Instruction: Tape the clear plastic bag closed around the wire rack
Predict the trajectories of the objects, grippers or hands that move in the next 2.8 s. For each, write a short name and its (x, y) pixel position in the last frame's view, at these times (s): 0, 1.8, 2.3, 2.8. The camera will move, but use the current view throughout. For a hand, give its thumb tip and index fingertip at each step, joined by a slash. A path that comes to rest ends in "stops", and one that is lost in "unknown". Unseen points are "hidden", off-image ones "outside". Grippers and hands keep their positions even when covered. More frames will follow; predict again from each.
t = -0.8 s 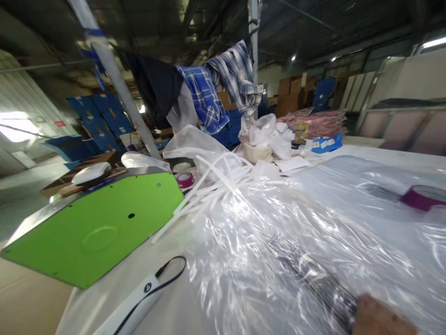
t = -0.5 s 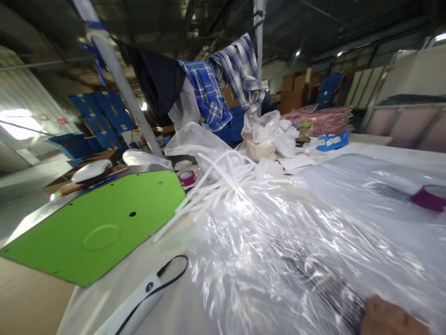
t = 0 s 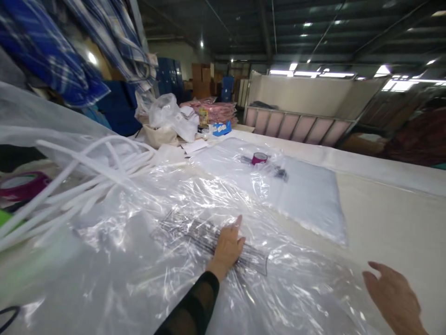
left hand: (239, 237)/(239, 218) (227, 223)/(216, 212) unknown
right hand: (358, 261)/(356, 257) (293, 227)/(293, 220) unknown

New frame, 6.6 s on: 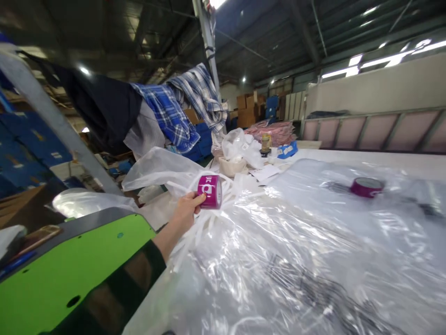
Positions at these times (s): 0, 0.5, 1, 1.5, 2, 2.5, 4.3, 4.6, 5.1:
purple printed tape roll: (210, 192) hidden outside (410, 317) (426, 329) (433, 333) outside outside outside
clear plastic bag with black markings: (314, 284) (325, 295) (337, 307) (349, 319) stops

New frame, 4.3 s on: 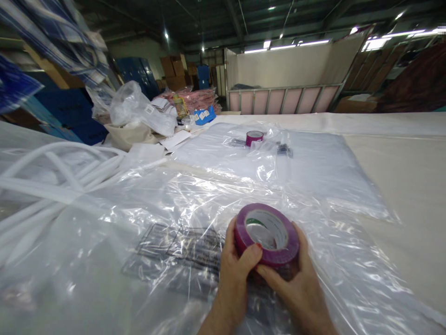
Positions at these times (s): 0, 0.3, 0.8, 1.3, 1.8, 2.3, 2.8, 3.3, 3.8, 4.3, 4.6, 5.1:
purple printed tape roll: (266, 236) (270, 239) (285, 256) (275, 272) (280, 275) (284, 278) (278, 255) (280, 245) (273, 281) (277, 278) (282, 281) (273, 288)
left hand: (260, 246)/(243, 218) (281, 270)/(242, 219) (283, 269)/(286, 248) (256, 247)/(273, 264) (289, 311)/(303, 286) outside/(311, 303) (308, 316)/(292, 270) (290, 276)/(281, 257) (258, 257)/(267, 249) (279, 320)/(278, 259) outside/(286, 260) (262, 281)/(275, 262)

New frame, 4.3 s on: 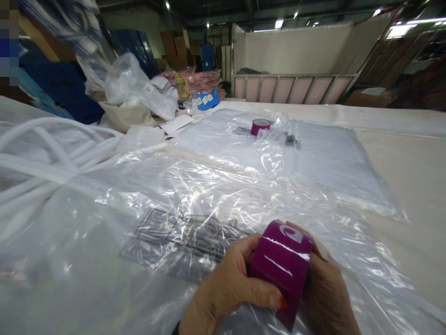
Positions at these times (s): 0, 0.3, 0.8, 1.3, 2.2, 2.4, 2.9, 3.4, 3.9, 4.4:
purple printed tape roll: (282, 270) (287, 273) (277, 279) (294, 281) (289, 281) (289, 285) (290, 284) (288, 254) (290, 246) (325, 223)
left hand: (287, 315)/(283, 250) outside/(292, 252) (269, 274)/(281, 255) (289, 315)/(288, 274) (282, 320)/(286, 272) (280, 332)/(288, 271) (284, 334)/(291, 280) (294, 305)/(288, 259) (296, 292)/(279, 239) (283, 289)/(279, 245)
right hand: (291, 243)/(289, 228) (297, 243)/(287, 228) (289, 255)/(288, 235) (294, 249)/(294, 233) (283, 251)/(290, 237) (287, 249)/(287, 236) (289, 255)/(297, 238) (325, 248)/(308, 224) (295, 254)/(318, 215) (304, 227)/(335, 208)

